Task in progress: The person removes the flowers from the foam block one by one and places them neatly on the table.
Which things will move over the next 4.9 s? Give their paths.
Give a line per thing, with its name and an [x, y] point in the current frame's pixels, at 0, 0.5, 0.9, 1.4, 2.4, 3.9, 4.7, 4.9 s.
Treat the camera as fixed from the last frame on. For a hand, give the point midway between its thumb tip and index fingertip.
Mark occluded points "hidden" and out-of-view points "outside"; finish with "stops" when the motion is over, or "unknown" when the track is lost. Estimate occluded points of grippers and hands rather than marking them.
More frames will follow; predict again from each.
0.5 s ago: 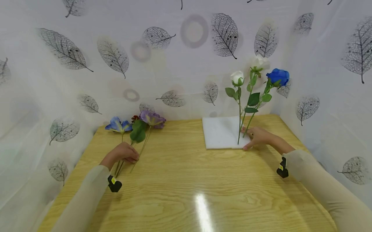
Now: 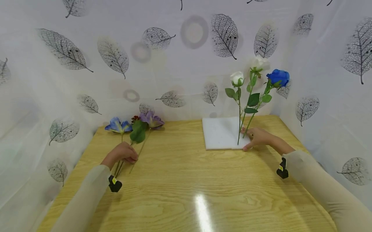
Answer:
left hand: [137, 158] [137, 158] [137, 158] [144, 149] [200, 130] [240, 129] stops

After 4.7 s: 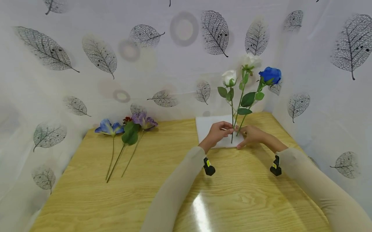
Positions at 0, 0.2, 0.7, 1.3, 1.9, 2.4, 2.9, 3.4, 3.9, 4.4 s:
small white rose with dark leaves: [232, 103] [231, 103] [231, 103] [227, 101] [220, 98] [216, 98] [201, 100] [181, 107] [165, 121] [158, 130]
left hand: [234, 128] [234, 128] [233, 128] [232, 123] [222, 120] [214, 121] [197, 123] [177, 129] [159, 140] [153, 148]

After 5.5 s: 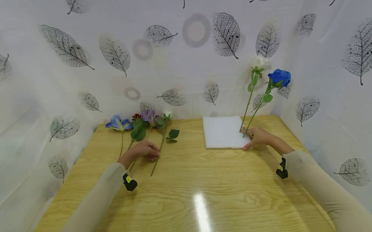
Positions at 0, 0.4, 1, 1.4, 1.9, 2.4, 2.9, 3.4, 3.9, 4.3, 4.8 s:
left hand: [159, 153] [157, 154] [157, 154] [157, 153] [157, 154] [157, 152] [156, 147] [162, 139] [183, 131] [208, 125] [233, 121]

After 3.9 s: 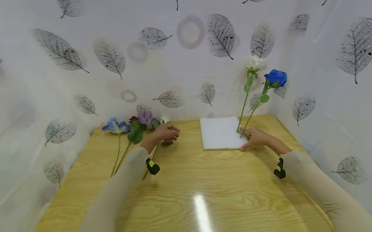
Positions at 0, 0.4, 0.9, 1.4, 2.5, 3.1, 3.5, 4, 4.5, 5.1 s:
blue rose: [260, 99] [260, 99] [260, 99] [260, 99] [269, 104] [265, 102] [262, 102] [258, 90] [252, 90] [234, 90]
left hand: [179, 132] [204, 126] [229, 121] [243, 121] [249, 125] [249, 123] [248, 124] [249, 115] [242, 113] [227, 113]

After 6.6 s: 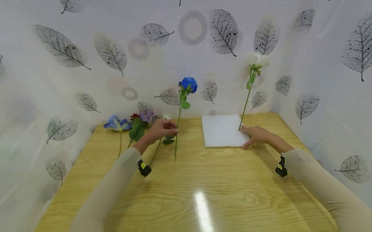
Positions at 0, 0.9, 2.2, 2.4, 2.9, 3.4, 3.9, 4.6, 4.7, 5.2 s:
blue rose: [180, 111] [172, 125] [168, 137] stops
left hand: [177, 129] [169, 138] [167, 148] [166, 149] [164, 149] [164, 149] [164, 148] [166, 143] [167, 142] [183, 134]

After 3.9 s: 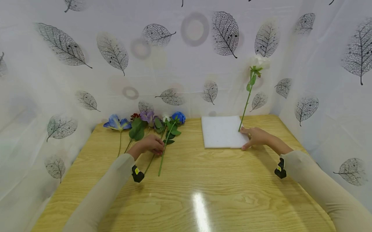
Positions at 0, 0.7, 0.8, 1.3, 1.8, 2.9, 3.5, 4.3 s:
left hand: [164, 148] [166, 143] [167, 142] [183, 134] [207, 127] [239, 114] [243, 114] [244, 115]

